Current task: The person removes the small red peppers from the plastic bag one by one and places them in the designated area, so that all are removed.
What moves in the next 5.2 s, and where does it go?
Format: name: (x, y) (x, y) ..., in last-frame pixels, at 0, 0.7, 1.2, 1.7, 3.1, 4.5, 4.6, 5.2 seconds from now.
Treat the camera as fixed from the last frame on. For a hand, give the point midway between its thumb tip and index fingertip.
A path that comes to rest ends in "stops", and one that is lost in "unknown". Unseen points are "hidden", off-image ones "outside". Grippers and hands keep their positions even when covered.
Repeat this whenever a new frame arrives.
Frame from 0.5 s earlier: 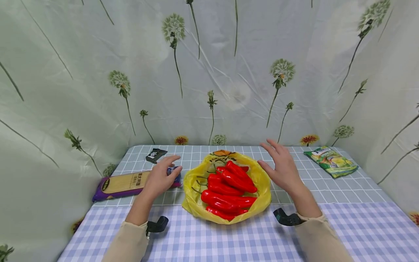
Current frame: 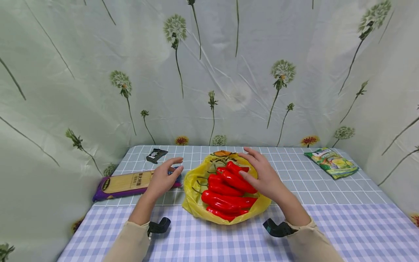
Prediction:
red pepper: (219, 201) (219, 201) (218, 200) (218, 201) (235, 174) (276, 159) (277, 161) (278, 167)
left hand: (181, 164) (188, 167) (192, 171) (194, 172) (195, 174) stops
right hand: (237, 165) (217, 191) (211, 201) (212, 204) (232, 175) (276, 158) (276, 160) (278, 167)

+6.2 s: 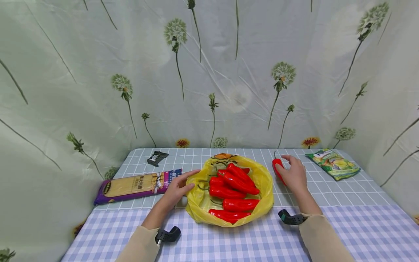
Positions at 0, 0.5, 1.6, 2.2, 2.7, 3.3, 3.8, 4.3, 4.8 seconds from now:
red pepper: (240, 184) (240, 184) (240, 184) (236, 182) (235, 183) (235, 183) (236, 181) (238, 174) (248, 164)
right hand: (280, 162) (275, 154) (238, 171) (232, 182) (231, 185) (231, 184) (232, 181) (234, 175) (245, 164)

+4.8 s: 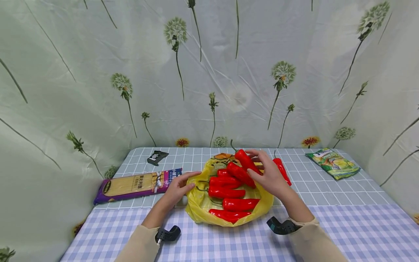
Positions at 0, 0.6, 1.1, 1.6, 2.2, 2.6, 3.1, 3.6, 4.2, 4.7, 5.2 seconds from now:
red pepper: (248, 163) (266, 153) (278, 155) (287, 158) (292, 164) (291, 167) stops
right hand: (245, 163) (264, 152) (278, 152) (284, 158) (289, 165) (288, 168) (288, 168) (290, 157) (278, 149) (250, 164) (237, 187)

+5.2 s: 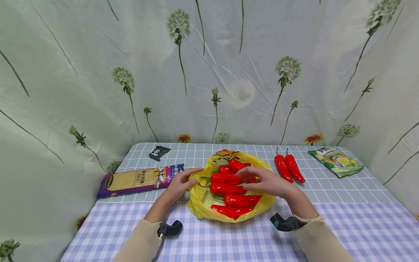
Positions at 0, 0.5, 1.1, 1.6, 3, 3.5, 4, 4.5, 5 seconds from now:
red pepper: (242, 201) (242, 201) (239, 201) (239, 200) (245, 174) (264, 152) (286, 148) (303, 153) (306, 162)
right hand: (239, 184) (235, 197) (235, 202) (235, 202) (240, 177) (262, 153) (286, 144) (304, 150) (309, 160)

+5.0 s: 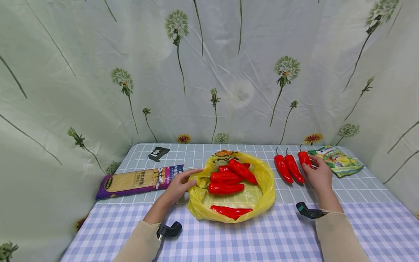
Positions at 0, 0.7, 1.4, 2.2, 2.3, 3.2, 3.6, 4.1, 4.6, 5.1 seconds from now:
red pepper: (231, 212) (231, 212) (231, 212) (231, 212) (231, 212) (231, 212) (231, 212) (231, 212) (228, 209) (229, 203)
right hand: (308, 160) (306, 166) (304, 152) (259, 158) (253, 163) (226, 199) (225, 209) (225, 213) (225, 211) (229, 205)

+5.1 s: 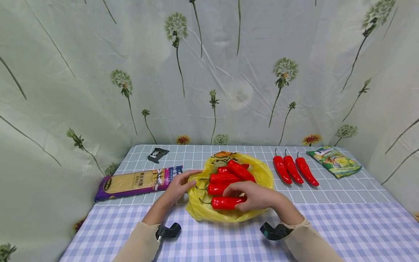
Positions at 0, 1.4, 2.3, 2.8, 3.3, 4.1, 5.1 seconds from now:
red pepper: (228, 203) (261, 157) (294, 147) (309, 152) (314, 163) (315, 168) hidden
right hand: (228, 206) (262, 160) (297, 147) (313, 154) (319, 164) (319, 169) (310, 150)

